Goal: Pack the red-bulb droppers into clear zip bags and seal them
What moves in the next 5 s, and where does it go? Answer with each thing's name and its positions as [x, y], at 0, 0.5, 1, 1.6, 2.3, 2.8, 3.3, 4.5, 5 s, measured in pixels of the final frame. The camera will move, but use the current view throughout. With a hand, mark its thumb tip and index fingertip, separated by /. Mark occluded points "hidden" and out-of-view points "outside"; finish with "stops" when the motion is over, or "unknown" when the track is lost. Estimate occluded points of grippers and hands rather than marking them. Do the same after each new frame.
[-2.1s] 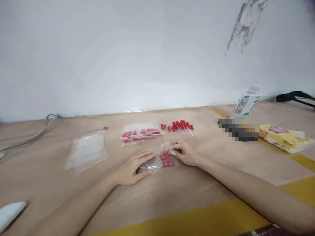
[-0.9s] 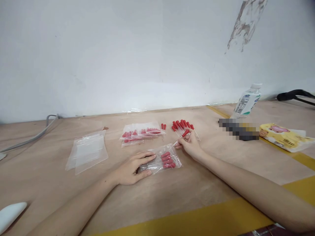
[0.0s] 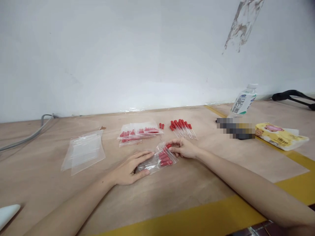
clear zip bag: [157, 160] [158, 159] [157, 159] [156, 159] [158, 157] [158, 157] [159, 161] [141, 130] [141, 130]
clear zip bag: [87, 153] [87, 153] [87, 153] [87, 153] [87, 153] [87, 153] [87, 153] [85, 149] [149, 153]
red-bulb dropper: [164, 149] [162, 151] [160, 151] [157, 152] hidden hidden hidden hidden hidden
right hand: [167, 151]/[166, 148] [166, 146]/[168, 147] [166, 146]/[163, 148] [164, 150]/[163, 149] [173, 141]/[174, 144] [176, 127]/[178, 129] [167, 157]/[167, 150] [135, 127]/[138, 126] unknown

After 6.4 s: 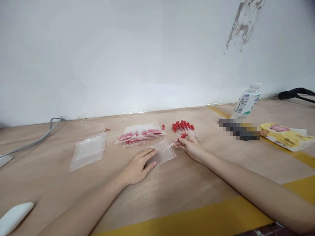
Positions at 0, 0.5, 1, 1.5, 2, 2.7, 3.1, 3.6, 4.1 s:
red-bulb dropper: [179, 140] [171, 152] [163, 159] [162, 160] [164, 156] [162, 159] stops
red-bulb dropper: hidden hidden hidden hidden hidden hidden [182, 127] [183, 137] [174, 149]
left hand: [155, 163]/[158, 150] [156, 164]/[159, 150] [156, 163]/[158, 154] [156, 167]/[160, 155] [156, 166]/[160, 153] [154, 163]/[159, 156] [154, 164]/[158, 156] [155, 164]/[158, 156] [154, 164]/[158, 152]
right hand: [178, 137]/[182, 135] [173, 155]/[175, 151] [171, 159]/[168, 154] [175, 155]/[177, 151] [172, 150]/[177, 144] [178, 128]/[180, 131] [178, 127]/[181, 130] [178, 135]/[186, 127] [178, 150]/[178, 148]

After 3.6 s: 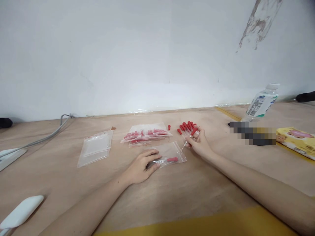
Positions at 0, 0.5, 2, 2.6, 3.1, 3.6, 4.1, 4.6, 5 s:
red-bulb dropper: [190, 138] [179, 150] [167, 158] [167, 158] [167, 158] hidden hidden hidden hidden
red-bulb dropper: [170, 130] [170, 130] [170, 128] [192, 135] [179, 152] [172, 150] [169, 153] [169, 152] hidden
right hand: [184, 136]/[193, 128] [184, 151]/[184, 149] [169, 126]/[170, 128] [197, 121]/[197, 122] [184, 151]/[183, 149] [179, 146]/[180, 147] [177, 151]/[175, 151] [176, 151]/[176, 151] [182, 138]/[181, 139]

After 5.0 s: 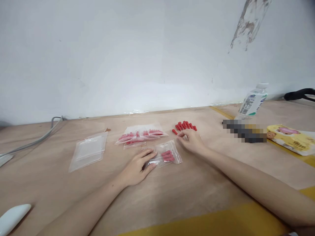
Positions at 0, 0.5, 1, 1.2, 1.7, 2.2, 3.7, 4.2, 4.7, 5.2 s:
red-bulb dropper: hidden [177, 130] [186, 137] [180, 141] [174, 148] [166, 151] hidden hidden hidden hidden
red-bulb dropper: hidden hidden hidden hidden hidden hidden [186, 136] [176, 142] [169, 147] [164, 150]
right hand: [178, 138]/[177, 139] [175, 132]/[175, 132] [186, 134]/[190, 130] [181, 138]/[186, 136] [176, 150]/[177, 147] [174, 147]/[171, 148] [183, 133]/[191, 122] [178, 141]/[180, 140] [172, 149]/[170, 146] [170, 148]/[173, 145]

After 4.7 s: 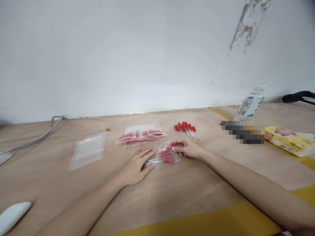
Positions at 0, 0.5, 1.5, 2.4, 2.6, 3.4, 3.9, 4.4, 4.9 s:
clear zip bag: [162, 155] [161, 155] [180, 146] [158, 129] stops
clear zip bag: [90, 149] [90, 149] [90, 149] [92, 143] [93, 142] [169, 162] [168, 161] [168, 161] [166, 162]
red-bulb dropper: hidden hidden hidden [189, 127] [190, 128] [186, 123] [183, 143] [177, 160] [172, 161]
right hand: [171, 149]/[169, 146] [170, 148]/[172, 145] [184, 134]/[182, 135] [183, 127]/[184, 131] [186, 127]/[187, 130] [184, 124]/[185, 127] [182, 141]/[183, 133] [185, 162]/[181, 158] [181, 163]/[176, 163]

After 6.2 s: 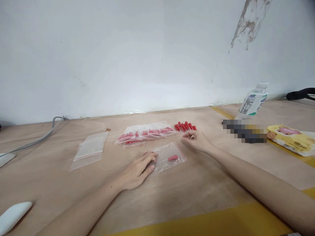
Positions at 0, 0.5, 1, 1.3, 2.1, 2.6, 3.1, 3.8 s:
red-bulb dropper: hidden [182, 129] [188, 140] [186, 140] [178, 151] [170, 158] stops
left hand: [154, 166]/[157, 166] [155, 169]/[160, 162] [154, 168]/[162, 162] [154, 168]/[162, 163] [155, 169]/[162, 157] stops
right hand: [182, 139]/[183, 139] [178, 128]/[181, 132] [186, 135]/[191, 126] [185, 137]/[191, 128] [185, 148]/[183, 145] [177, 155]/[174, 157] [184, 139]/[183, 140] [178, 127]/[182, 130]

